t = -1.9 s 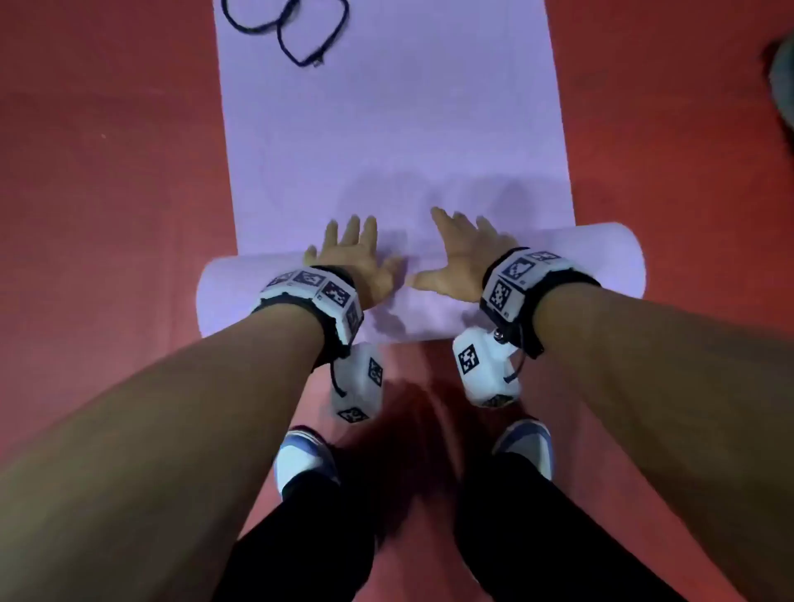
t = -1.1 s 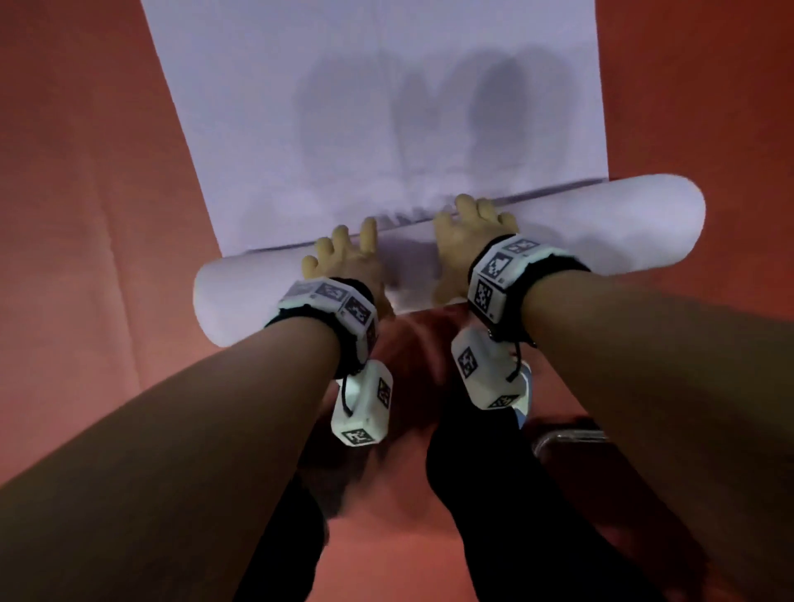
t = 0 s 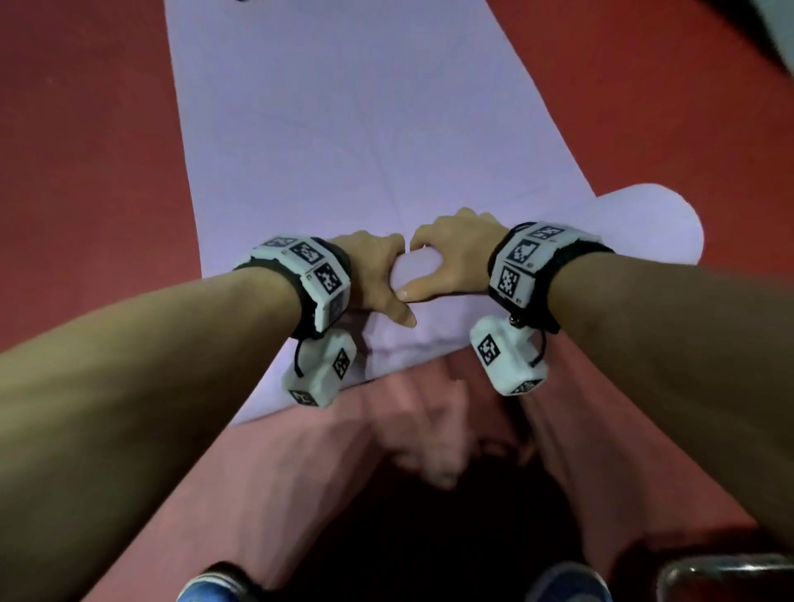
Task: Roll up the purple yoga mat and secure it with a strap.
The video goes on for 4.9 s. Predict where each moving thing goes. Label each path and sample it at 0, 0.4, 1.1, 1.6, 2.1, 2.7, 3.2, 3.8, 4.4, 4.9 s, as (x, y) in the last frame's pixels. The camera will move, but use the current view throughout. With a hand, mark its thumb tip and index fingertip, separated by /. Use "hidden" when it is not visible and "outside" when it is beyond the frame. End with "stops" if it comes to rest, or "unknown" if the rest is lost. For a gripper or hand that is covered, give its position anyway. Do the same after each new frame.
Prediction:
purple yoga mat: (391, 199) (394, 198) (324, 215) (329, 296) (323, 273) (315, 252) (308, 268) (306, 261) (305, 281) (302, 255)
left hand: (416, 324)/(398, 272) (424, 382)/(430, 356) (309, 389)/(332, 347) (307, 438)/(310, 411) (318, 435)/(327, 368) (301, 416)/(322, 379) (313, 409)/(325, 374) (296, 407)/(318, 378) (302, 443)/(331, 405) (324, 369)/(322, 326)
right hand: (398, 299)/(410, 257) (452, 359)/(463, 331) (360, 377)/(368, 347) (366, 448)/(371, 402) (384, 436)/(354, 369) (374, 413)/(354, 350) (352, 413)/(341, 356) (343, 402)/(341, 361) (334, 417)/(356, 379) (352, 365)/(358, 294)

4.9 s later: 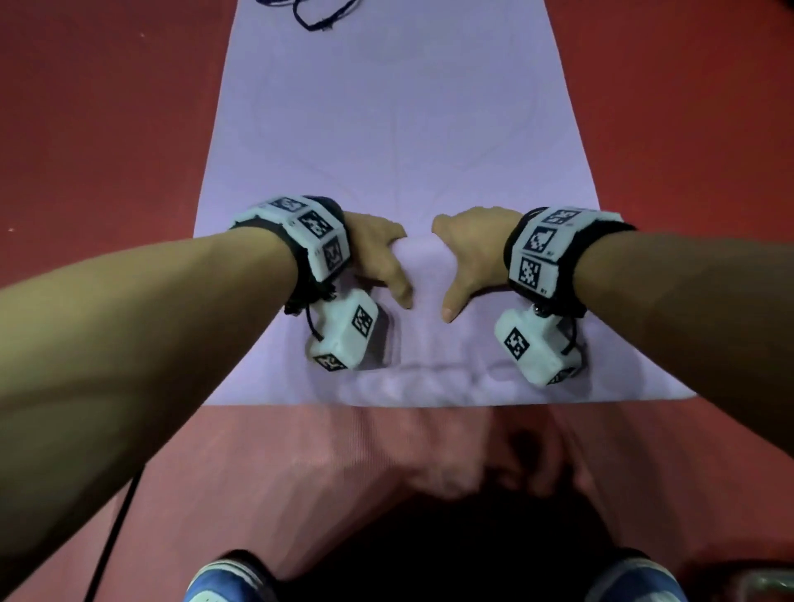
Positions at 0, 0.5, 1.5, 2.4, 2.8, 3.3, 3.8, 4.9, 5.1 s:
purple yoga mat: (403, 205) (400, 211) (406, 269) (404, 219) (404, 239) (407, 218) (404, 213) stops
left hand: (418, 319)/(406, 283) (393, 382)/(404, 352) (397, 428)/(396, 379) (405, 365)/(397, 343) (406, 370)/(408, 331) (443, 340)/(417, 309) (426, 375)/(410, 309) (416, 375)/(420, 304) (394, 370)/(400, 296)
right hand: (439, 322)/(447, 254) (427, 349)/(433, 315) (427, 443)/(408, 360) (449, 370)/(432, 333) (457, 376)/(442, 323) (448, 388)/(435, 309) (436, 382)/(413, 294) (428, 381)/(414, 296) (429, 374)/(415, 296)

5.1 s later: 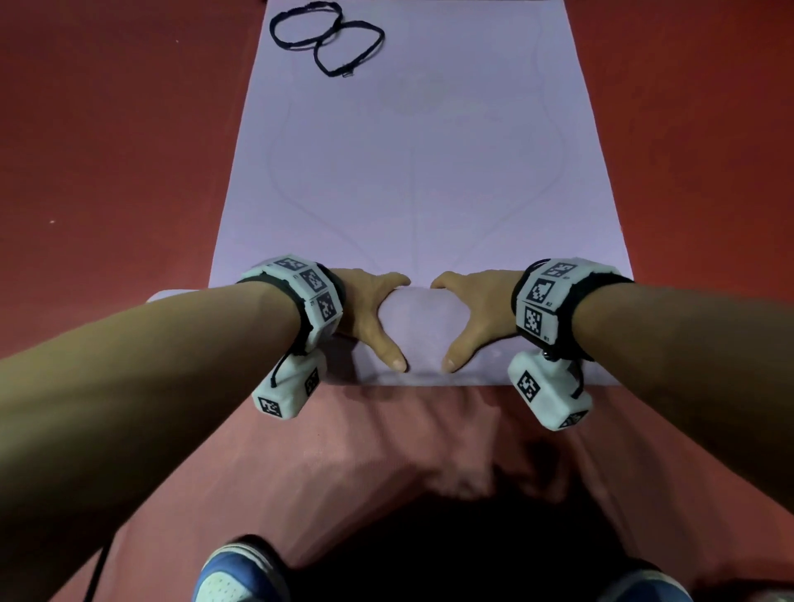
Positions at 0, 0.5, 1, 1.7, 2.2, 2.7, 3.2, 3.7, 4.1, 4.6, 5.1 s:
purple yoga mat: (419, 211) (420, 213) (423, 202) (425, 219) (425, 208) (421, 216) (424, 199) (427, 240) (428, 222) (430, 257) (437, 308)
left hand: (406, 368)/(414, 296) (405, 361)/(414, 312) (402, 347)/(401, 272) (405, 343)/(417, 296) (421, 362)/(422, 300) (417, 333)/(414, 300) (429, 321)/(421, 281) (397, 407)/(428, 363) (420, 315)/(404, 305) (419, 422)/(441, 370) (383, 316)/(360, 285)
right hand: (441, 373)/(430, 296) (440, 367)/(433, 292) (452, 346)/(453, 262) (462, 344)/(445, 290) (450, 359)/(449, 292) (448, 329)/(442, 282) (438, 349)/(443, 284) (446, 392)/(454, 374) (426, 318)/(451, 303) (472, 409)/(465, 389) (402, 287)/(381, 281)

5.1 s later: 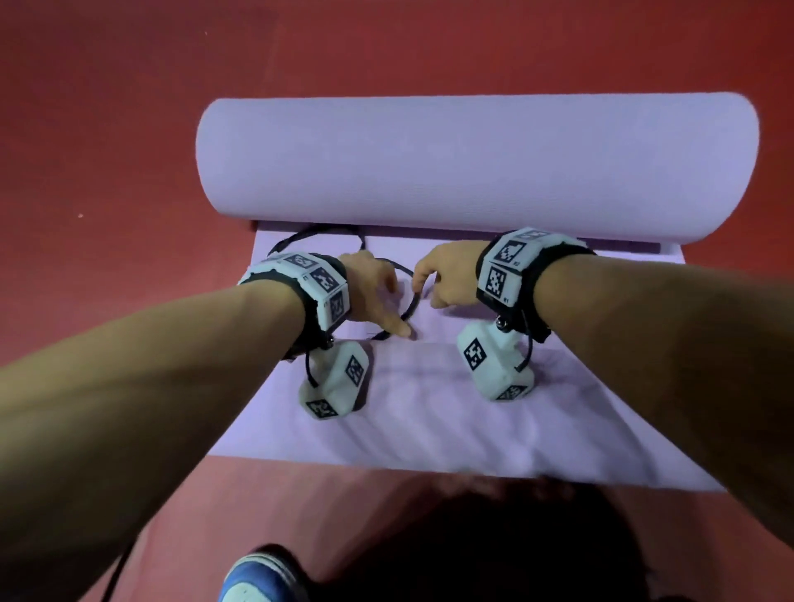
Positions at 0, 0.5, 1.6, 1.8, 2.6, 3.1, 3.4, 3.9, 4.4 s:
purple yoga mat: (471, 317) (471, 317) (468, 286) (492, 264) (470, 263) (471, 297) (460, 299) (453, 286) (453, 274)
black double-loop strap: (360, 254) (361, 266) (507, 240) (533, 213) (510, 240) (504, 191) (493, 190) (487, 260) (504, 174)
left hand: (415, 328)/(390, 292) (359, 306)/(345, 300) (463, 347)/(495, 279) (467, 349)/(477, 336) (513, 333)/(488, 272) (449, 406)/(478, 348) (445, 341)/(473, 266) (467, 305)/(431, 277) (444, 356)/(439, 281)
right hand: (435, 297)/(411, 289) (424, 289)/(433, 285) (538, 243)/(553, 248) (536, 230)/(540, 245) (507, 264)/(532, 250) (536, 147)/(539, 198) (536, 144)/(532, 184) (474, 325)/(506, 288) (543, 112)/(534, 159)

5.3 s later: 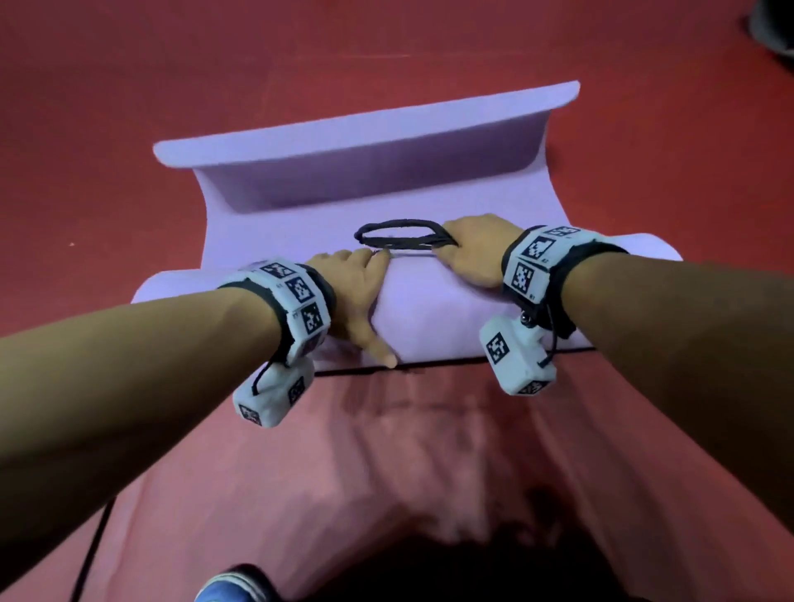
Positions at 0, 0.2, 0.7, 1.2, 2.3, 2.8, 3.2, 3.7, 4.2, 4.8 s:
purple yoga mat: (409, 279) (413, 279) (418, 332) (413, 285) (428, 265) (426, 262) (427, 280) (422, 269) (445, 115) hidden
black double-loop strap: (406, 235) (410, 239) (417, 293) (470, 182) (474, 216) (620, 192) outside stops
left hand: (399, 360)/(379, 274) (385, 357)/(382, 270) (355, 378)/(382, 323) (407, 267)/(394, 249) (409, 232)/(418, 185) (544, 326)/(542, 210) (616, 293)/(564, 211) (615, 349)/(598, 244) outside/(604, 19) unknown
right hand: (438, 240)/(448, 253) (433, 244)/(454, 255) (445, 293)/(464, 303) (486, 194)/(493, 210) (514, 198)/(517, 197) (755, 164)/(743, 177) (689, 235)/(670, 284) (650, 255)/(672, 279) outside unknown

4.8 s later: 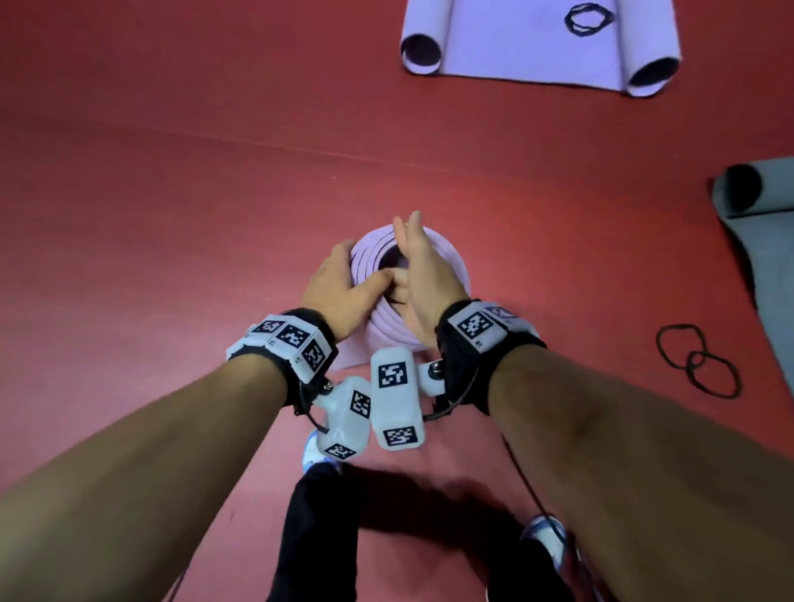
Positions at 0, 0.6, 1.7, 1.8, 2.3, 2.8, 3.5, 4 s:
purple yoga mat: (399, 292) (307, 291) (592, 234) (598, 230) (778, 210) (783, 289) (688, 319) (693, 301)
black double-loop strap: (697, 360) (697, 360) (697, 360) (697, 360) (697, 360) (697, 360) (696, 369) (721, 366)
left hand: (387, 270)/(357, 243) (283, 259)/(286, 240) (584, 205)/(587, 191) (594, 196)/(597, 181) outside outside (711, 337)/(715, 324) (722, 347)/(740, 324)
right hand: (390, 212)/(363, 239) (276, 258)/(306, 240) (626, 221)/(640, 183) (631, 214)/(646, 186) outside outside (691, 367)/(690, 370) (731, 345)/(726, 345)

